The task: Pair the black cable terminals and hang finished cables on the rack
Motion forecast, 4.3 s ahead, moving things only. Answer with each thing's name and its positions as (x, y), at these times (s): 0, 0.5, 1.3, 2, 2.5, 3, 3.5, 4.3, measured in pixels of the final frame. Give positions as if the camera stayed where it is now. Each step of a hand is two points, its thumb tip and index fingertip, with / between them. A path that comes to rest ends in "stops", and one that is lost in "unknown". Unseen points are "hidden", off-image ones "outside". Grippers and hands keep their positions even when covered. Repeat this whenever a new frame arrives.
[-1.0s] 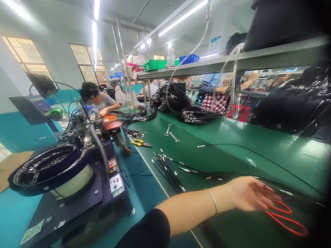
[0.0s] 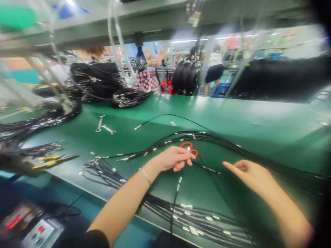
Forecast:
black cable with metal terminals: (177, 192) (187, 197) (204, 179) (214, 203) (221, 218) (223, 220) (223, 219) (219, 218)
left hand: (194, 155)/(195, 159) (204, 167)/(202, 170) (198, 153)/(196, 157) (214, 177)/(210, 179) (221, 192)/(219, 196) (223, 191)/(220, 197) (224, 192)/(219, 200) (219, 185)/(215, 192)

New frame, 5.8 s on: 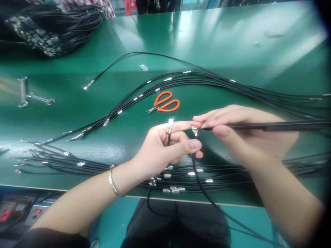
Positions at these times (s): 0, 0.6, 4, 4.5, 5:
black cable with metal terminals: (199, 183) (200, 184) hidden hidden (139, 166)

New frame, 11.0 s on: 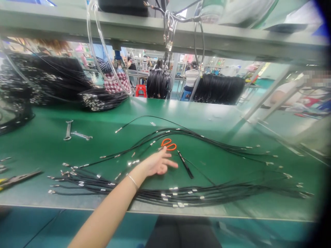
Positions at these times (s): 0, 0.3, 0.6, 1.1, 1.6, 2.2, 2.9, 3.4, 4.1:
black cable with metal terminals: hidden (209, 201) (209, 201) (198, 184) (197, 184) (196, 183) (184, 179) (183, 182) (183, 184)
left hand: (165, 146)/(172, 155) (172, 156)/(172, 162) (177, 159)/(179, 162) (183, 173)/(176, 177) (181, 160)/(185, 167) (178, 161)/(183, 163) (176, 156)/(173, 159) (179, 159)/(174, 164) (184, 172)/(180, 176)

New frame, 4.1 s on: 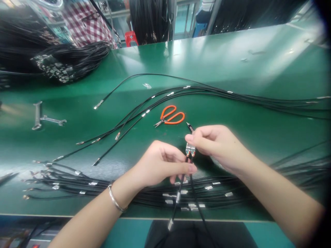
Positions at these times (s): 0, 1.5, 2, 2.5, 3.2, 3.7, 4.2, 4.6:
black cable with metal terminals: (186, 79) (186, 79) (186, 79) (186, 79) (201, 86) (226, 116) outside outside

